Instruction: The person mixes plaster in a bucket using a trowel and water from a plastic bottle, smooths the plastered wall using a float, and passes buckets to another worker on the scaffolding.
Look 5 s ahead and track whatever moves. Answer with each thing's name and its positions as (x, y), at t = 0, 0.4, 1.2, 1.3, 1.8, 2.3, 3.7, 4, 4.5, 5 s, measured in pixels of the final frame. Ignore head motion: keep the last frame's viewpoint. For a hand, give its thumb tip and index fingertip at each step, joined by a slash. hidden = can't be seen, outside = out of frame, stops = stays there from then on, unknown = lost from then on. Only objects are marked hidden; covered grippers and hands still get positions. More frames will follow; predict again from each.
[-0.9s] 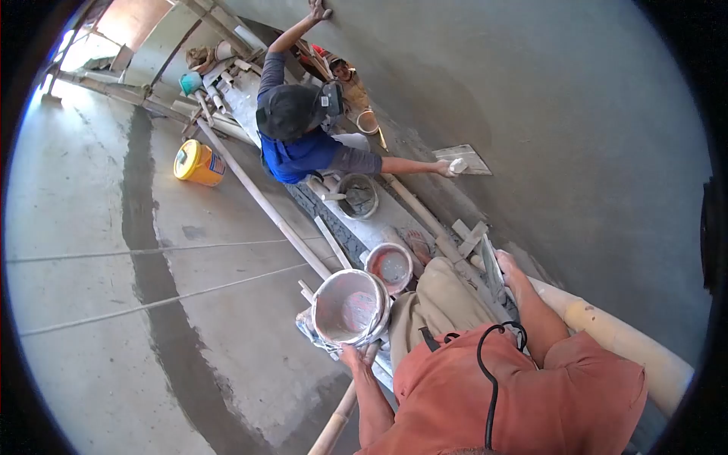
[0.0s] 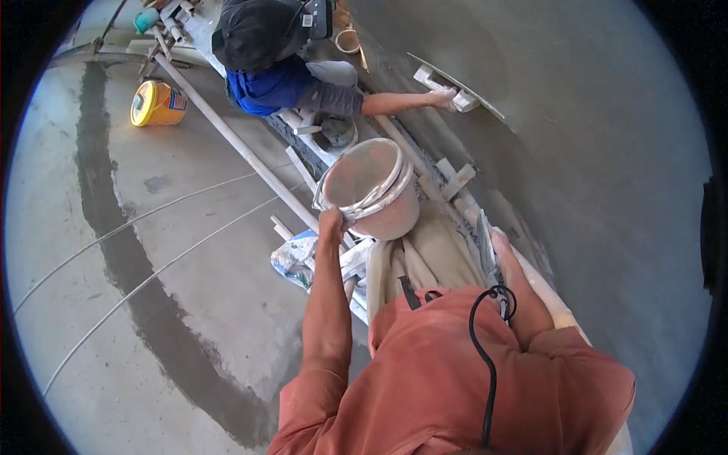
large plaster-coated pink bucket: (370, 189) (393, 185) (373, 190) (372, 189) (383, 170) (383, 173) (359, 146) (342, 91) (288, 8) outside
flat plastering float: (487, 247) (488, 245) (479, 254) (476, 254) (487, 253) (489, 259) (489, 261) (489, 259) (487, 261) (491, 265)
left hand: (337, 207)/(346, 208) (361, 193)/(357, 196) (353, 210)/(342, 215) (354, 209)/(340, 215) (362, 194)/(348, 193) (361, 198)/(352, 196) (334, 180)/(330, 175) (314, 135)/(309, 128) (266, 51)/(264, 48) (262, 19)/(263, 16)
right hand: (486, 224)/(478, 231) (489, 222)/(485, 228) (478, 232)/(474, 232) (469, 238)/(466, 237) (481, 237)/(480, 238) (484, 238)/(482, 239) (491, 243)/(485, 244) (491, 248)/(487, 249) (487, 251)/(484, 253) (494, 257)/(489, 258)

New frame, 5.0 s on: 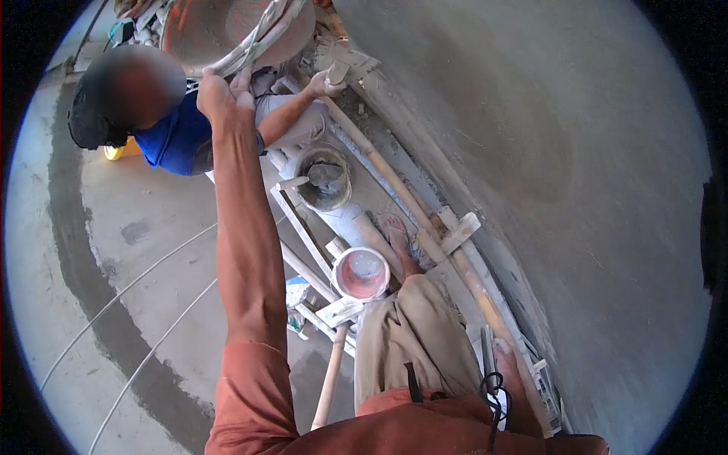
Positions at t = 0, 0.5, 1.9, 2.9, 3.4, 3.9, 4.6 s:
large plaster-coated pink bucket: (239, 30) (240, 22) (258, 29) (261, 7) (275, 2) (314, 1) (314, 1)
flat plastering float: (489, 355) hidden (521, 309) (465, 295) (449, 293) (426, 286) (484, 345)
left hand: (212, 66)/(217, 58) (213, 54)/(219, 47) (249, 47)/(245, 47) (253, 25)/(250, 24) (262, 15)/(264, 14) (253, 46)/(264, 43) (288, 159)/(297, 155)
right hand: (493, 348)/(488, 346) (485, 358)/(484, 357) (522, 292)/(523, 287) (468, 277)/(468, 279) (455, 279)/(454, 285) (432, 270)/(430, 276) (497, 336)/(496, 332)

